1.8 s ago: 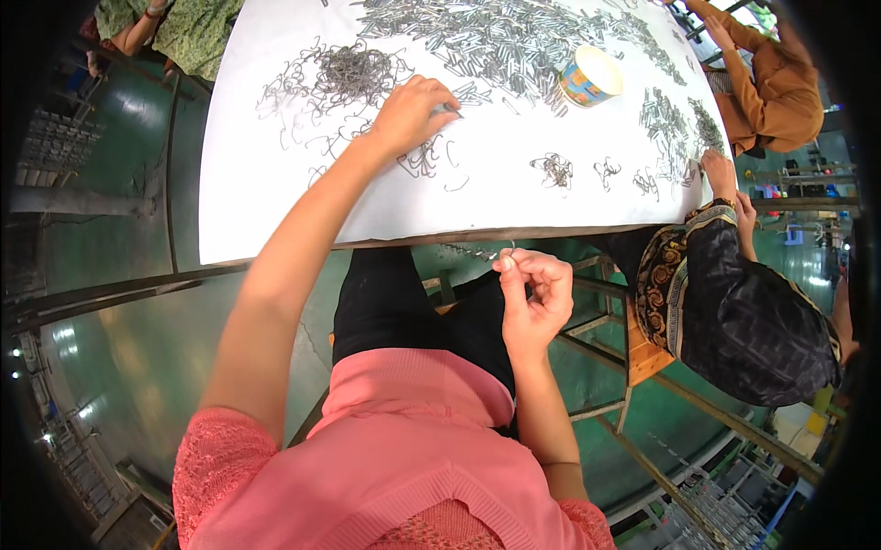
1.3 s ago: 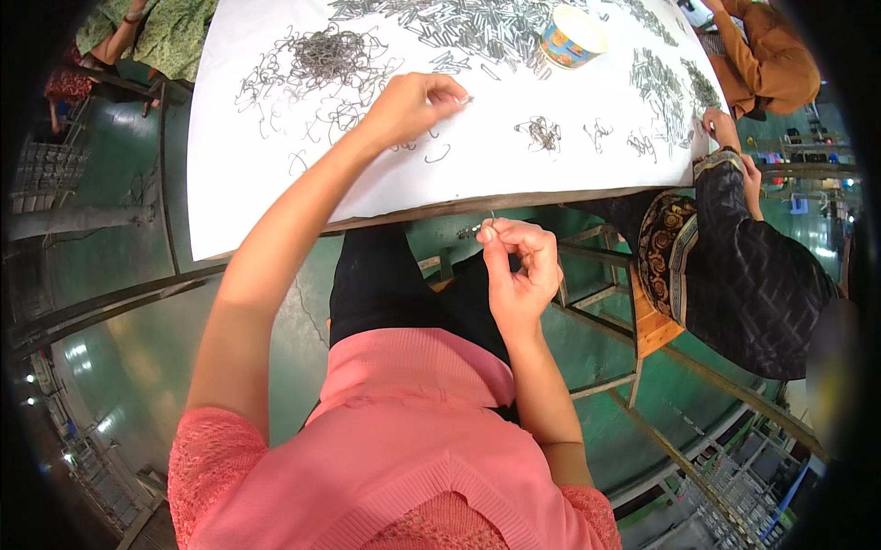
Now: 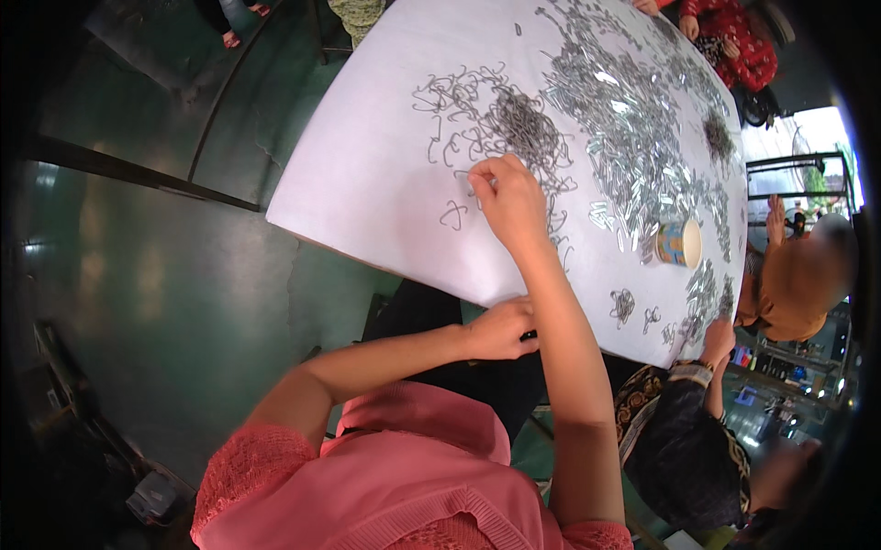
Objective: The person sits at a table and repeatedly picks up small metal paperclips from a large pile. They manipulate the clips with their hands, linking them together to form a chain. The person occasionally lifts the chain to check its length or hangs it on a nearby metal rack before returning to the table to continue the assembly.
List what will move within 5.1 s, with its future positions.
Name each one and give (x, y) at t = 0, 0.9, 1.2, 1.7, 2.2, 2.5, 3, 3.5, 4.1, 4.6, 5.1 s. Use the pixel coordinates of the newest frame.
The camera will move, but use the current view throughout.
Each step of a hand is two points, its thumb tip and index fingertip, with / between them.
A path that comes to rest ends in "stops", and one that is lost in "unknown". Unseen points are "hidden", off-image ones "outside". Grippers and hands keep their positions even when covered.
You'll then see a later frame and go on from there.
chain of metal clips and hooks: hidden hidden (538, 335) (550, 333) (556, 343) (558, 345) (559, 353) (561, 359) hidden hidden hidden
curved wire hook: (464, 176) (553, 253) (575, 274) (573, 328) (572, 339) (573, 345) hidden hidden hidden hidden hidden
silver metal clip: hidden hidden hidden hidden hidden hidden hidden (599, 267) (592, 357) hidden hidden
left hand: (543, 342)/(559, 324) (537, 344)/(540, 337) (536, 338)/(538, 331) (543, 335)/(549, 325) (539, 341)/(559, 337) (544, 346)/(566, 336) (607, 219)/(612, 208) (594, 269)/(590, 263) (581, 362)/(586, 354) (533, 348)/(540, 342) (534, 357)/(540, 352)
right hand: (475, 179)/(479, 175) (558, 217)/(554, 221) (579, 281)/(573, 277) (575, 337)/(566, 336) (567, 349)/(561, 347) (564, 354)/(566, 351) (575, 367)/(576, 364) (571, 368)/(573, 366) (561, 363)/(566, 359) (586, 308)/(587, 300) (524, 182)/(517, 168)

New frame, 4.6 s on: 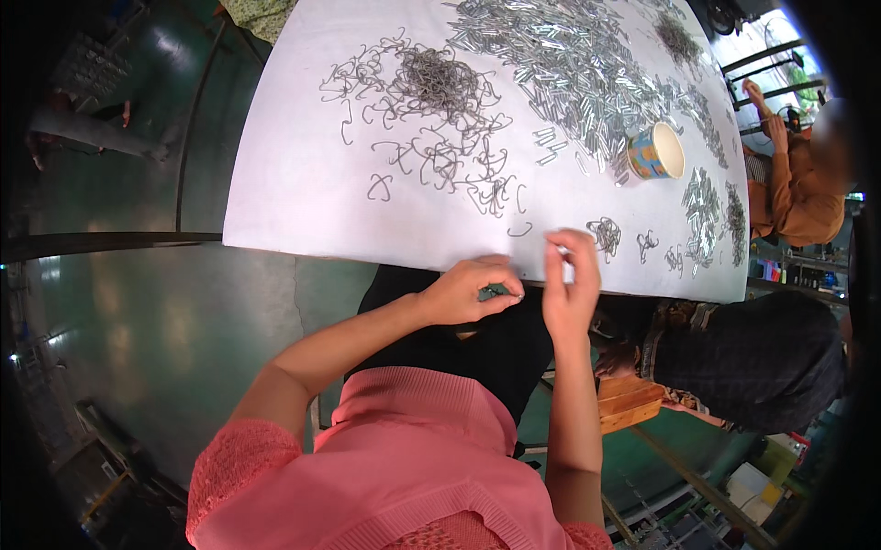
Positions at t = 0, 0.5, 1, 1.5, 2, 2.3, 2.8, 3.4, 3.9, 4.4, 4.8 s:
left hand: (510, 304)/(515, 296) (514, 313)/(518, 307) (518, 315)/(520, 308) (517, 314)/(517, 306) (517, 315)/(520, 306) (518, 314)/(517, 305) (520, 314)/(523, 307) (521, 315)/(536, 299) (521, 312)/(539, 289) (521, 309)/(537, 289) (521, 306)/(523, 300)
right hand: (552, 247)/(551, 237) (452, 134)/(442, 122) (506, 139)/(485, 124) (495, 177)/(472, 150) (500, 160)/(478, 142) (482, 141)/(455, 124) (444, 128)/(417, 115) (408, 122)/(406, 117) (412, 133)/(417, 130) (425, 118)/(428, 115) (471, 124)/(464, 121)

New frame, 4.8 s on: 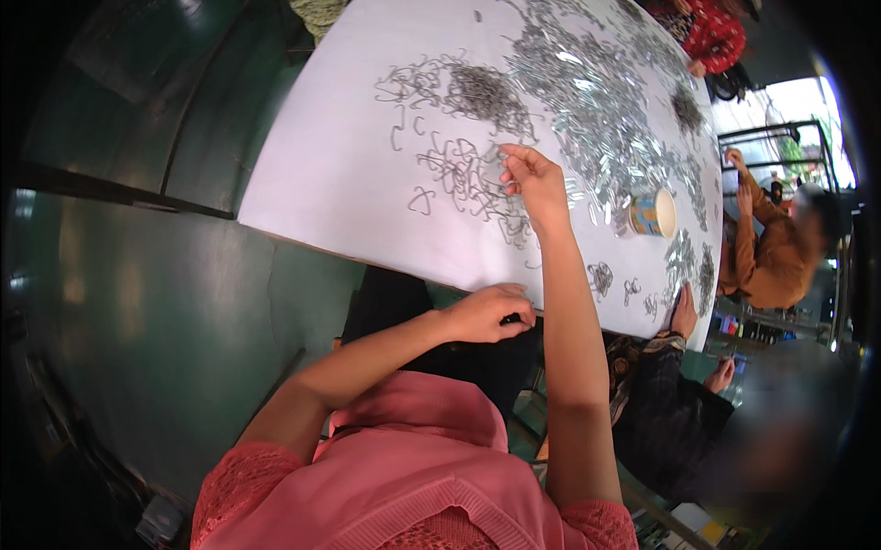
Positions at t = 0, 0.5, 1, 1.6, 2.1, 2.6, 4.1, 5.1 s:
chain of metal clips and hooks: hidden (524, 317) (534, 324) (536, 331) (535, 332) hidden hidden hidden
curved wire hook: (496, 148) (565, 297) (554, 321) (548, 339) (554, 337) hidden hidden hidden
silver metal clip: hidden hidden hidden hidden (571, 287) (569, 324) hidden hidden
left hand: (522, 329)/(525, 323) (520, 321)/(525, 314) (523, 328)/(534, 314) (553, 198)/(550, 187) (566, 293)/(564, 286) (563, 331)/(561, 326) (516, 330)/(529, 319) (517, 326)/(533, 311)
right hand: (508, 158)/(502, 153) (561, 311)/(555, 303) (547, 329)/(543, 323) (542, 347)/(541, 343) (544, 344)/(547, 339) (541, 339)/(543, 336) (449, 159)/(455, 142) (423, 138)/(424, 116)

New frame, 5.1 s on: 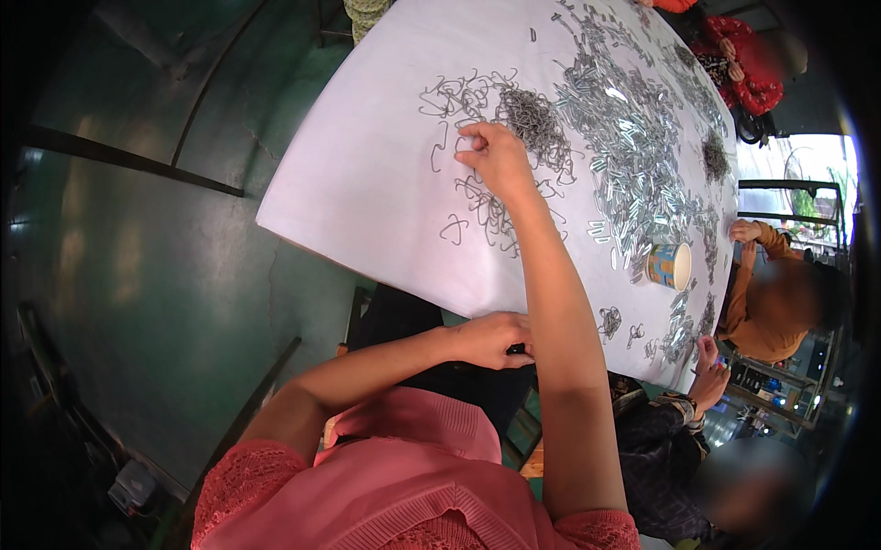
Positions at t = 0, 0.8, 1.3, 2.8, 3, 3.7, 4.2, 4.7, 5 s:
left hand: (525, 362)/(543, 350) (522, 361)/(541, 350) (527, 361)/(534, 353) (516, 355)/(519, 350) (517, 356)/(521, 351) (521, 356)/(523, 351) (522, 361)/(523, 355) (525, 365)/(527, 358) (526, 367)/(528, 360)
right hand: (461, 157)/(465, 134) (482, 173)/(481, 174) (484, 175)/(494, 158) (745, 375)/(752, 360) (678, 441)/(697, 415) (665, 430)/(698, 390) unknown

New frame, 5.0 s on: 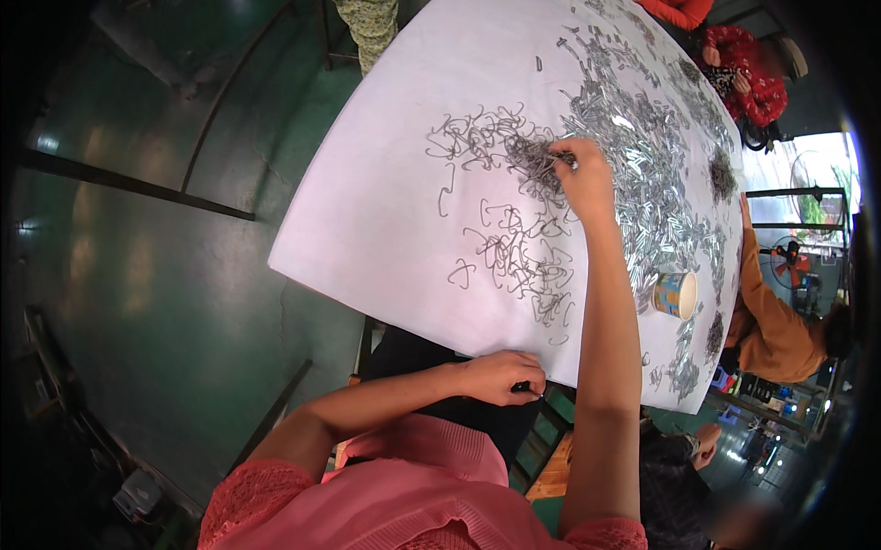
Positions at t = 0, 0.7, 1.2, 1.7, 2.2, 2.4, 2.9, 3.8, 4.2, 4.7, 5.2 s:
chain of metal clips and hooks: hidden hidden hidden hidden hidden (509, 386) (525, 387) (630, 524) outside outside outside
curved wire hook: hidden hidden hidden hidden hidden (606, 353) (582, 424) hidden hidden hidden hidden
left hand: (532, 400)/(534, 393) (532, 402)/(534, 395) (532, 404)/(533, 398) (530, 402)/(533, 396) (532, 404)/(534, 399) (538, 405)/(542, 401) (559, 413)/(568, 409) (608, 403)/(637, 390) (610, 418)/(635, 409) (602, 427)/(613, 430) (582, 362)/(592, 366)
right hand: (557, 163)/(557, 145) (473, 135)/(476, 131) (477, 135)/(478, 130) (483, 161)/(480, 155) (595, 292)/(595, 276) (606, 360)/(600, 352) (579, 433)/(572, 429) unknown

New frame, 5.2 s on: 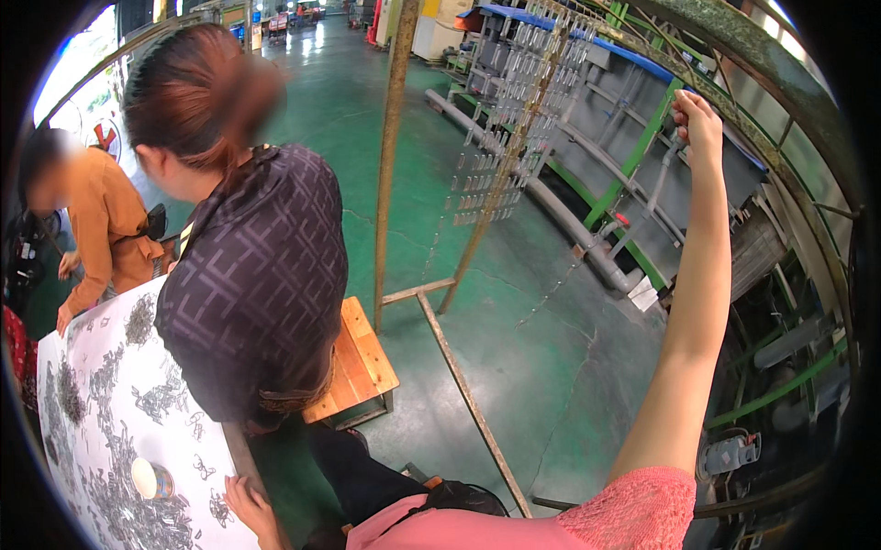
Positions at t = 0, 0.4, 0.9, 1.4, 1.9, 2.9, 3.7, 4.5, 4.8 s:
chain of metal clips and hooks: (608, 224) (610, 193) (598, 193) (661, 230) (708, 257) hidden (628, 294) stops
left hand: (252, 494)/(246, 482) (257, 500)/(243, 482) (260, 496)/(245, 479) (260, 495)/(249, 478) (260, 495)/(251, 480) (255, 504)/(250, 490) (255, 508)/(251, 495) (251, 504)/(246, 495) (338, 449)/(327, 435)
right hand: (678, 90)/(674, 92) (678, 70)/(677, 73) (687, 89)/(685, 92) (734, 128)/(732, 130) (783, 163)/(780, 164) (744, 178)/(750, 177) (446, 241)/(451, 239) (452, 241)/(455, 243) (457, 268)/(459, 268)

